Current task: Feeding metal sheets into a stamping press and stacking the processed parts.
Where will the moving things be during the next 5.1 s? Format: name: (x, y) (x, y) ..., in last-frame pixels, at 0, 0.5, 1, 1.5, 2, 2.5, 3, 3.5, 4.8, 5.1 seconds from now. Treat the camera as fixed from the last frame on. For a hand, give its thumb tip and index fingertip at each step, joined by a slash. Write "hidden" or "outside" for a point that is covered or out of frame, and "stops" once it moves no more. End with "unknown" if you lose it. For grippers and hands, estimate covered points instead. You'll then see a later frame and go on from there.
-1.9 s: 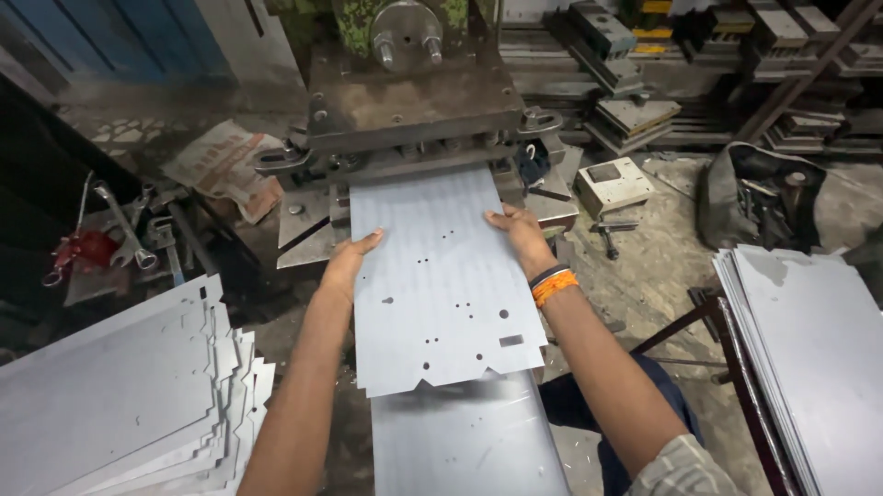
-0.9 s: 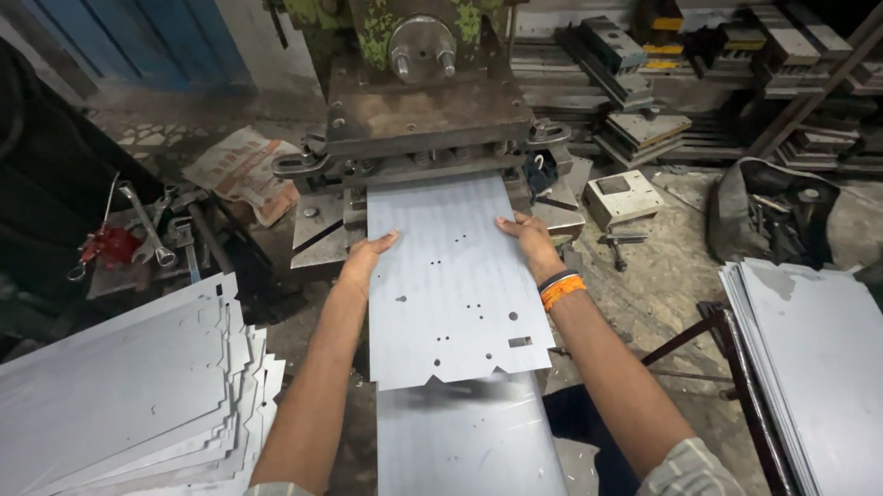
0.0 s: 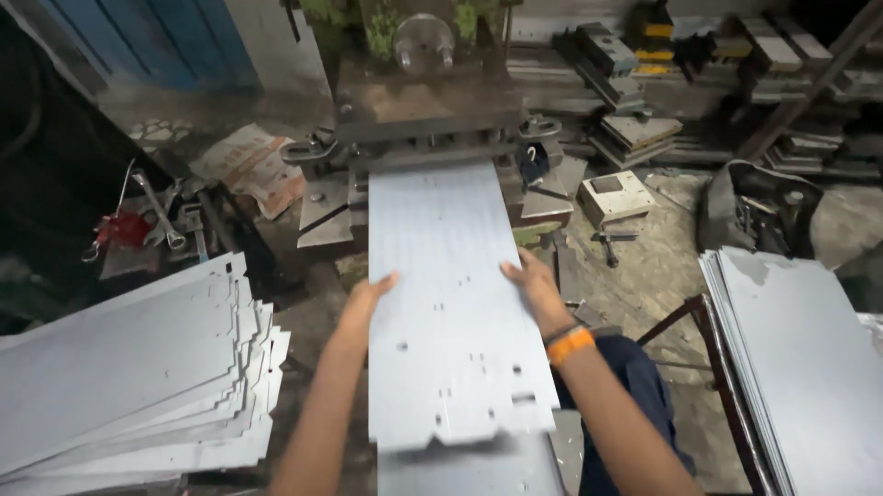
punched grey metal sheet: (448, 282) (457, 371) (451, 360) (437, 348) stops
punched grey metal sheet: (103, 361) (103, 361) (103, 361) (103, 361) (49, 379) (95, 375) (193, 386) (358, 372) (436, 257) (436, 251)
left hand: (401, 279)/(388, 287) (405, 427)/(401, 403) (387, 374)/(354, 346) (318, 348)/(308, 343) (242, 347)/(207, 345) (184, 404)/(153, 432) (212, 455)/(223, 436) (305, 456)/(293, 436) (385, 252)/(376, 237) (386, 237)/(379, 230)
right hand: (504, 266)/(518, 250) (530, 405)/(531, 363) (506, 359)/(519, 325) (425, 356)/(420, 311) (288, 344)/(309, 332) (279, 358)/(282, 352) (399, 319)/(366, 338) (426, 375)/(429, 341) (489, 224)/(491, 213) (487, 215)/(490, 204)

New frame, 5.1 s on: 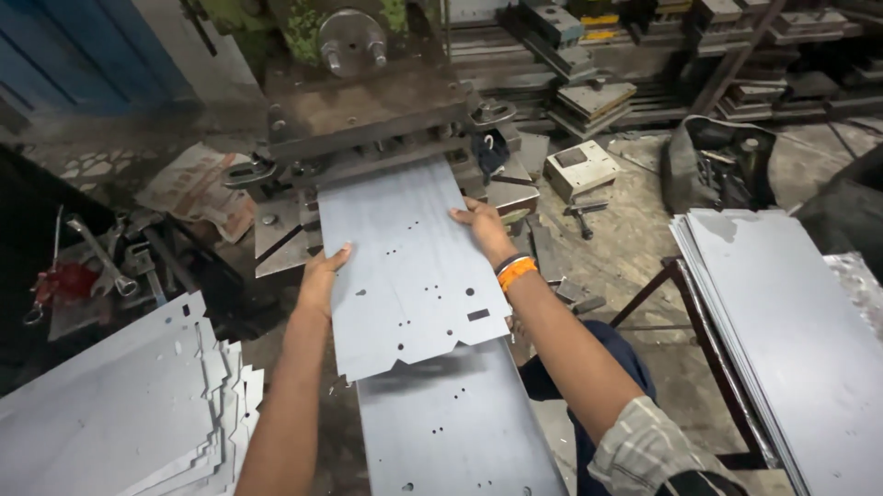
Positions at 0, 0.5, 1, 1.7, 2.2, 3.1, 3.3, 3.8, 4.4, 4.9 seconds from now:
punched grey metal sheet: (407, 255) (404, 257) (403, 256) (399, 255) (407, 355) (426, 380) (425, 370) (436, 349) (445, 374) (458, 383)
stack of grey metal sheets: hidden hidden hidden hidden hidden (432, 370) (432, 370) (430, 348) (432, 373) (446, 380)
left hand: (349, 252)/(341, 243) (352, 249)/(342, 240) (352, 251)/(340, 243) (349, 248)/(338, 243) (367, 401)/(346, 375) (378, 395)/(334, 375) (345, 332)/(332, 338) (374, 338)/(366, 338) (341, 351)/(361, 346) (366, 347)/(371, 354)
right hand: (453, 211)/(455, 198) (452, 212)/(453, 200) (460, 212)/(462, 202) (450, 211)/(460, 199) (485, 352)/(485, 314) (483, 364)/(499, 320) (479, 297)/(494, 291) (463, 301)/(471, 289) (494, 374)/(500, 364) (522, 394)/(530, 391)

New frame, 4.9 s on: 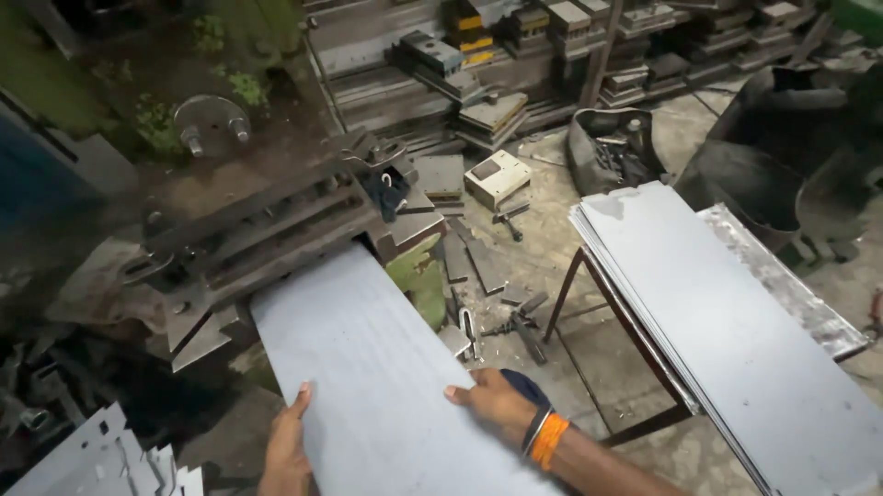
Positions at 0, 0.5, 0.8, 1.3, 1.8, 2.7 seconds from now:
punched grey metal sheet: (386, 400) (495, 412) (565, 387) (667, 323) (679, 311) (661, 332)
stack of grey metal sheets: (386, 402) (495, 415) (564, 390) (666, 325) (673, 315) (656, 335)
left hand: (304, 391)/(314, 398) (387, 390)/(396, 395) (468, 361)/(472, 367) (599, 274)/(556, 291) (623, 321)/(575, 311) (618, 305)/(554, 290)
right hand: (454, 395)/(465, 391) (552, 367)/(566, 354) (651, 391)/(667, 398) (737, 317)/(772, 297) (720, 337)/(736, 308) (702, 288)/(723, 294)

